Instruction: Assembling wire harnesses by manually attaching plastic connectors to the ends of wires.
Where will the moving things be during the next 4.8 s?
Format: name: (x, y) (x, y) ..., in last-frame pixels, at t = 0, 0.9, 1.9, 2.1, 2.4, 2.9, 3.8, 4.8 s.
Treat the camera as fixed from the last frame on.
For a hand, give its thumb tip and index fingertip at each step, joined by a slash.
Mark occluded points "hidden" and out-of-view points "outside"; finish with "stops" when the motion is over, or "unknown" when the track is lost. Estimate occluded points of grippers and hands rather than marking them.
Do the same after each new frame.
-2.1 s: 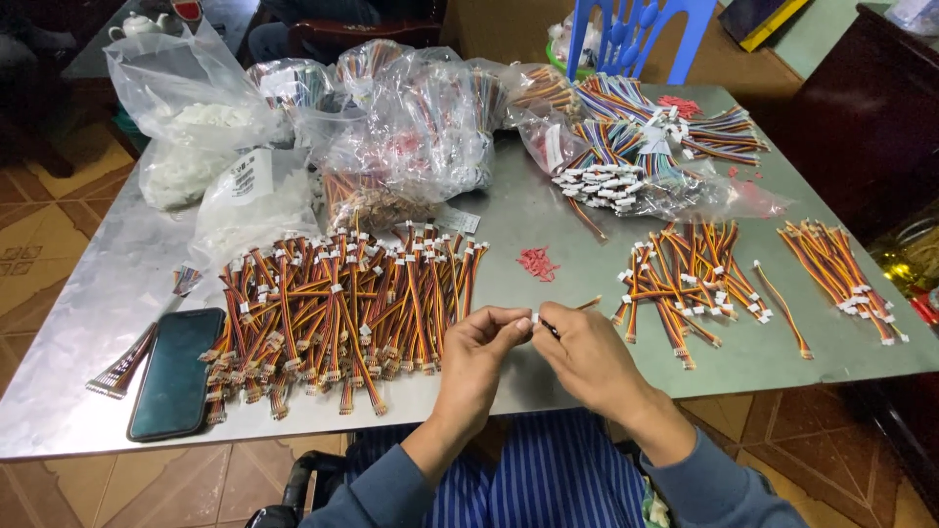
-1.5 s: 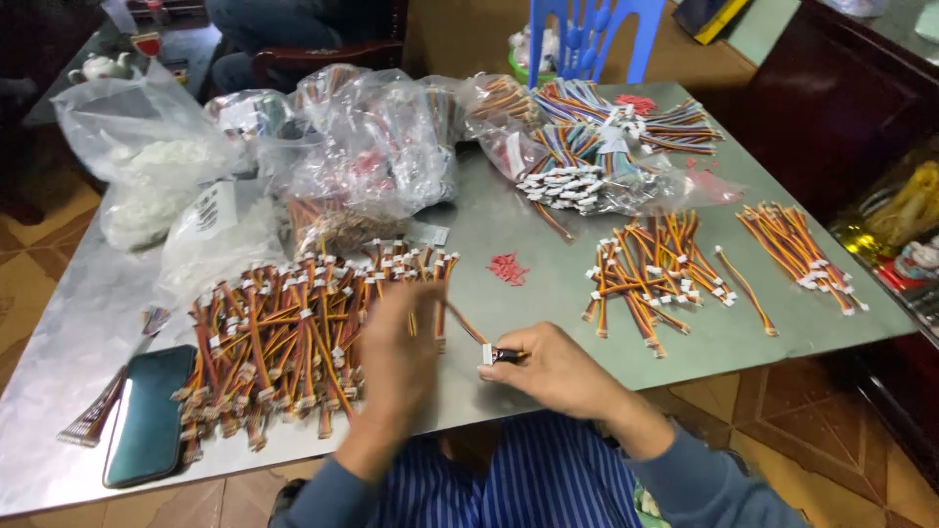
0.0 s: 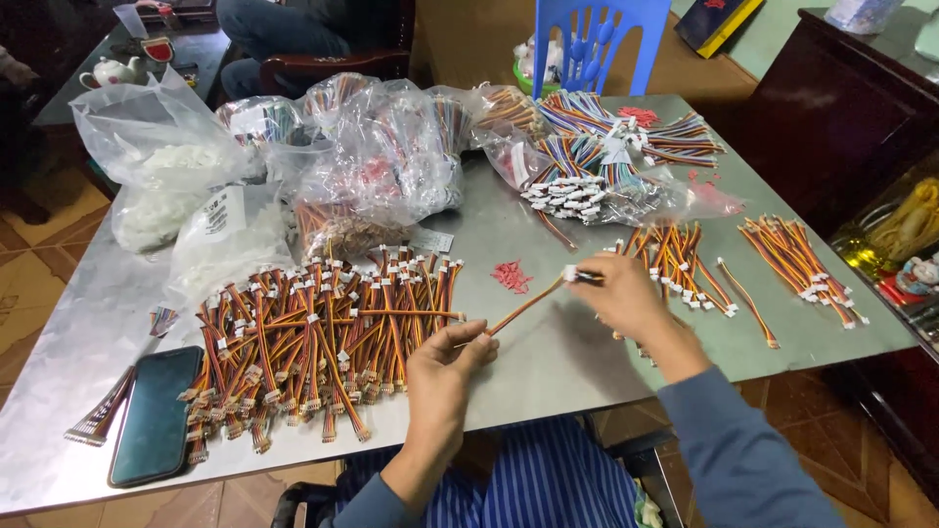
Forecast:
small black tool with white connector tip: (582, 276) (649, 261) (548, 344) (549, 344) (546, 345) (535, 352) (534, 338) (540, 336)
orange, red and brown wire harness: (528, 304) (546, 288) (546, 312) (548, 314) (547, 316) (551, 339) (548, 328) (556, 336)
left hand: (487, 339)/(485, 325) (479, 324)/(482, 312) (497, 332)/(496, 319) (500, 335)/(499, 322) (502, 335)/(499, 322) (509, 340)/(506, 327) (506, 338)/(503, 326) (501, 334)/(499, 323)
right hand: (569, 284)/(565, 278) (619, 269)/(615, 252) (535, 318)/(522, 310) (535, 320)/(525, 310) (531, 325)/(522, 313) (522, 338)/(511, 329) (524, 341)/(539, 358) (526, 344)/(532, 334)

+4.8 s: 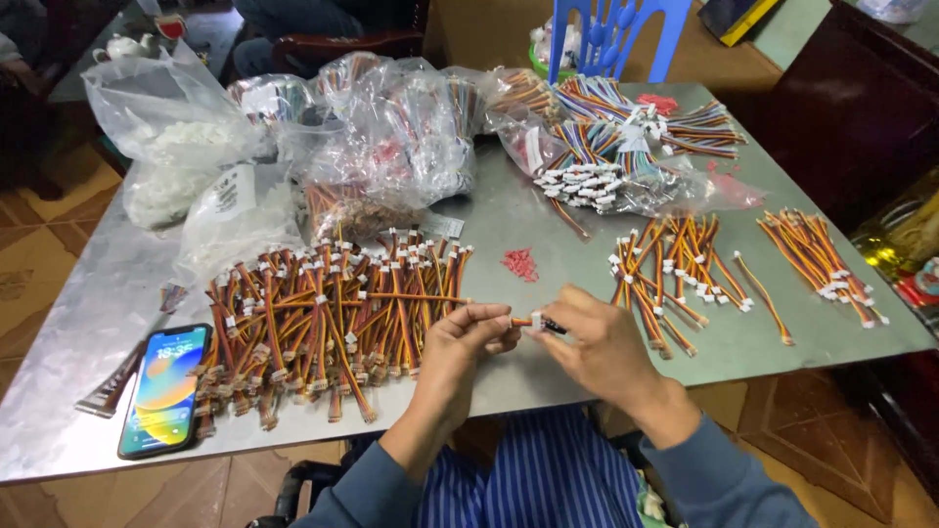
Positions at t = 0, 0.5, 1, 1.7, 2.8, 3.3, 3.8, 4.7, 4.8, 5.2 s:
small black tool with white connector tip: (549, 324) (543, 326) (539, 329) (564, 234) (561, 295) (548, 272) (560, 279) (547, 294) stops
orange, red and brown wire harness: (565, 326) (551, 362) (552, 371) hidden (402, 268) stops
left hand: (509, 321)/(508, 311) (502, 308)/(509, 326) (498, 309)/(504, 329) (511, 324)/(524, 325) (528, 326)/(524, 316) (490, 307)/(493, 294) (494, 307)/(497, 296) (503, 312)/(502, 301) stops
right hand: (534, 332)/(541, 322) (523, 343)/(544, 360) (511, 349)/(534, 359) (539, 247)/(541, 237) (528, 297)/(531, 302) (543, 280)/(538, 274) (554, 284)/(545, 278) (519, 302)/(529, 307) (511, 303)/(523, 307) (510, 305)/(517, 298)

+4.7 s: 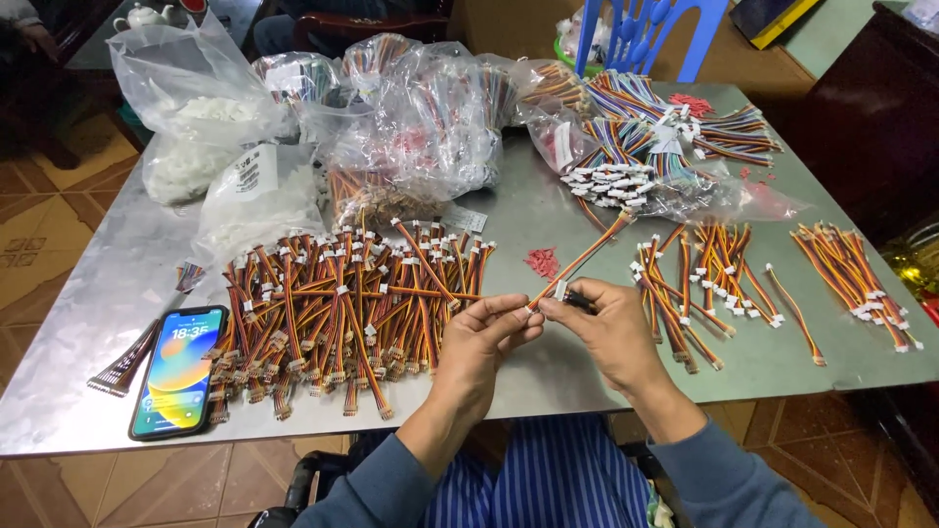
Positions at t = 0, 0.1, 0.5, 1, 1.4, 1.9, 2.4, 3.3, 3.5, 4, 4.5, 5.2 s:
small black tool with white connector tip: (574, 298) (572, 299) (572, 296) (571, 300) (575, 296) (581, 293) (567, 300) (578, 301) (607, 272) (579, 292) (600, 326) (569, 332)
orange, red and brown wire harness: (580, 260) (582, 264) (589, 269) (587, 271) (586, 269) (590, 272) (591, 276) (571, 276) (562, 252) (569, 264) (583, 278) (589, 313)
left hand: (527, 314)/(525, 302) (527, 314)/(526, 302) (529, 317)/(528, 305) (527, 316)/(524, 303) (524, 315)/(523, 305) (527, 316)/(524, 305) (524, 315)/(521, 303) (516, 311)/(516, 298) (509, 306)/(508, 292) (509, 307)/(508, 293) (514, 309)/(514, 297) (537, 320)/(535, 308)
right hand: (544, 304)/(554, 310) (536, 305)/(548, 310) (535, 307)/(543, 301) (536, 303)/(546, 308) (535, 304)/(547, 308) (544, 298)/(556, 292) (540, 303)/(548, 305) (539, 315)/(543, 290) (593, 287)/(597, 268) (583, 296)/(580, 290) (553, 329)/(551, 316) (544, 329)/(544, 321)

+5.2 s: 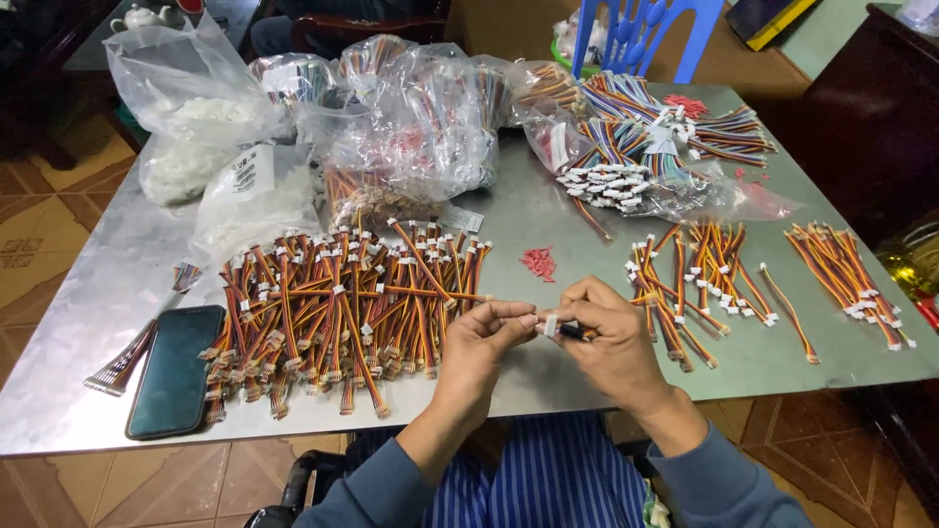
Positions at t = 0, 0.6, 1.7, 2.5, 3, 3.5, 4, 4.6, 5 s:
small black tool with white connector tip: (565, 330) (569, 317) (584, 347) (678, 275) (628, 291) (565, 268) (584, 264) (620, 260) (649, 292)
orange, red and brown wire harness: (585, 311) (590, 308) (579, 355) (460, 274) stops
orange, red and brown wire harness: hidden hidden hidden (670, 309) (616, 308) (566, 318) (575, 322) (577, 310) (579, 311)
left hand: (534, 318)/(532, 306) (534, 317)/(532, 307) (539, 332)/(526, 303) (508, 305)/(488, 280) (536, 320)/(524, 282) (520, 313)/(524, 306) (527, 320)/(528, 308) (520, 312)/(518, 302) (516, 312)/(516, 301)
right hand: (540, 327)/(540, 319) (561, 325)/(553, 327) (582, 357)/(581, 362) (646, 287)/(678, 275) (613, 307)/(614, 304) (551, 277)/(557, 274) (566, 276)/(568, 272) (599, 267)/(595, 259) (607, 286)/(608, 269)

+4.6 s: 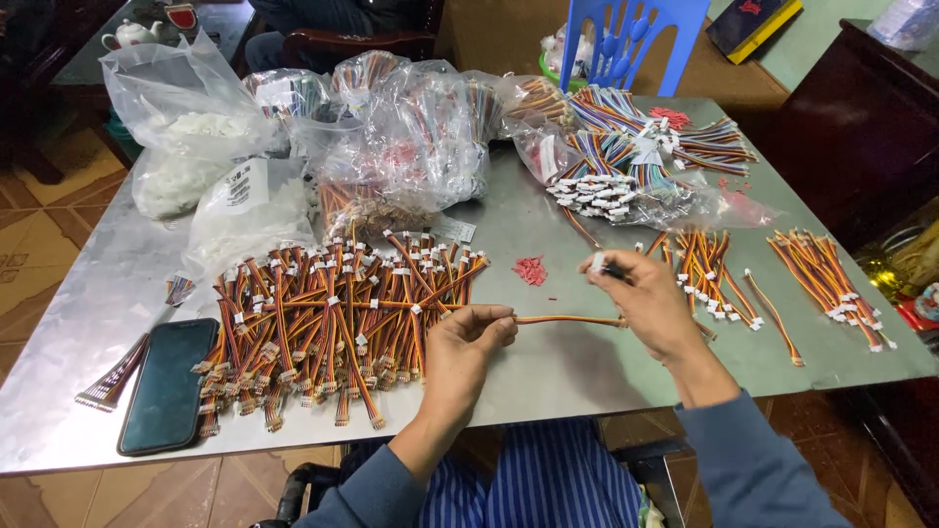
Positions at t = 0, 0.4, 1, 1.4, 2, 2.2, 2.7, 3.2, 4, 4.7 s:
small black tool with white connector tip: (609, 268) (637, 299) (557, 338) (570, 331) (553, 336) (551, 336) (573, 333) (490, 277) (609, 310) (583, 283)
orange, red and brown wire harness: (568, 318) (570, 319) (572, 333) (567, 325) (576, 334) (574, 323) (563, 345) (473, 295) stops
orange, red and brown wire harness: hidden hidden hidden hidden hidden hidden hidden hidden (593, 329) (570, 330)
left hand: (512, 321)/(510, 312) (508, 321)/(508, 310) (522, 326)/(523, 315) (530, 328)/(532, 316) (526, 332)/(526, 318) (532, 335)/(535, 324) (519, 327)/(521, 321) (552, 371)/(520, 402) (517, 326)/(503, 286) (519, 327)/(519, 312)
right hand: (588, 276)/(585, 268) (596, 294)/(597, 277) (555, 326)/(542, 316) (529, 330)/(538, 324) (545, 340)/(578, 359) (544, 336)/(572, 360) (553, 346)/(564, 349) (458, 283)/(508, 292) (586, 326)/(592, 329) (590, 289)/(576, 276)

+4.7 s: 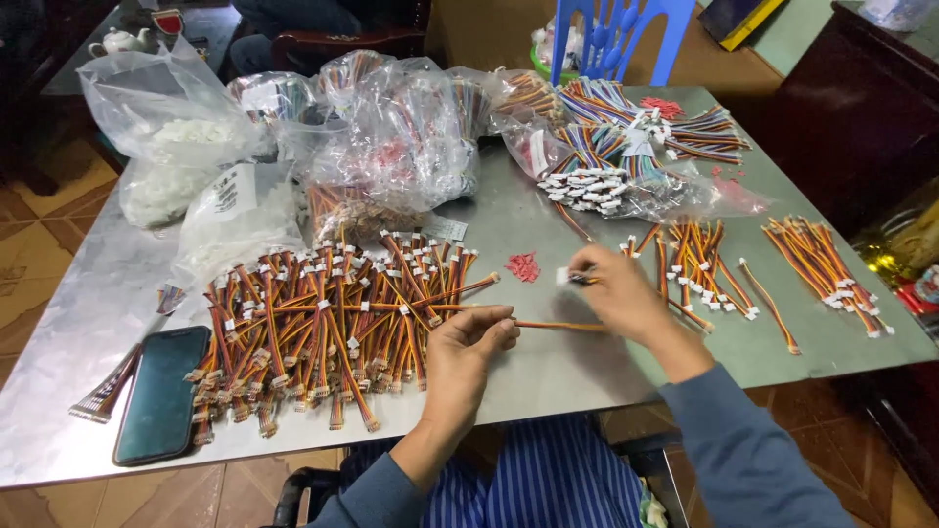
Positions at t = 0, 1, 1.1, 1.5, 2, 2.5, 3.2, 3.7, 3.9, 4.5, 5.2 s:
small black tool with white connector tip: (575, 277) (541, 336) (541, 333) (539, 326) (539, 331) (567, 314) (472, 277) (454, 296) (568, 264) (611, 298) (587, 270)
orange, red and brown wire harness: (562, 326) (574, 307) (579, 308) (564, 319) (566, 325) (561, 328) (443, 311) (432, 328) hidden hidden hidden
small bunch of orange wire harnesses: hidden hidden hidden hidden (644, 296) (644, 296) (644, 296) (644, 296) (631, 299) (593, 306) (603, 331)
left hand: (511, 324)/(510, 309) (512, 323)/(511, 309) (513, 323)/(511, 311) (516, 319)/(515, 309) (517, 328)/(519, 317) (515, 325)/(519, 318) (527, 364)/(548, 359) (529, 362)/(524, 353) (505, 329)/(478, 285) (519, 338)/(518, 313) (518, 353)/(529, 337)
right hand: (582, 283)/(567, 271) (533, 331)/(526, 324) (529, 329)/(528, 328) (511, 340)/(509, 325) (532, 334)/(564, 352) (542, 338)/(549, 304) (463, 298)/(461, 272) (439, 315)/(450, 316) (561, 277)/(554, 266) (599, 313)/(605, 306) (575, 279)/(574, 274)

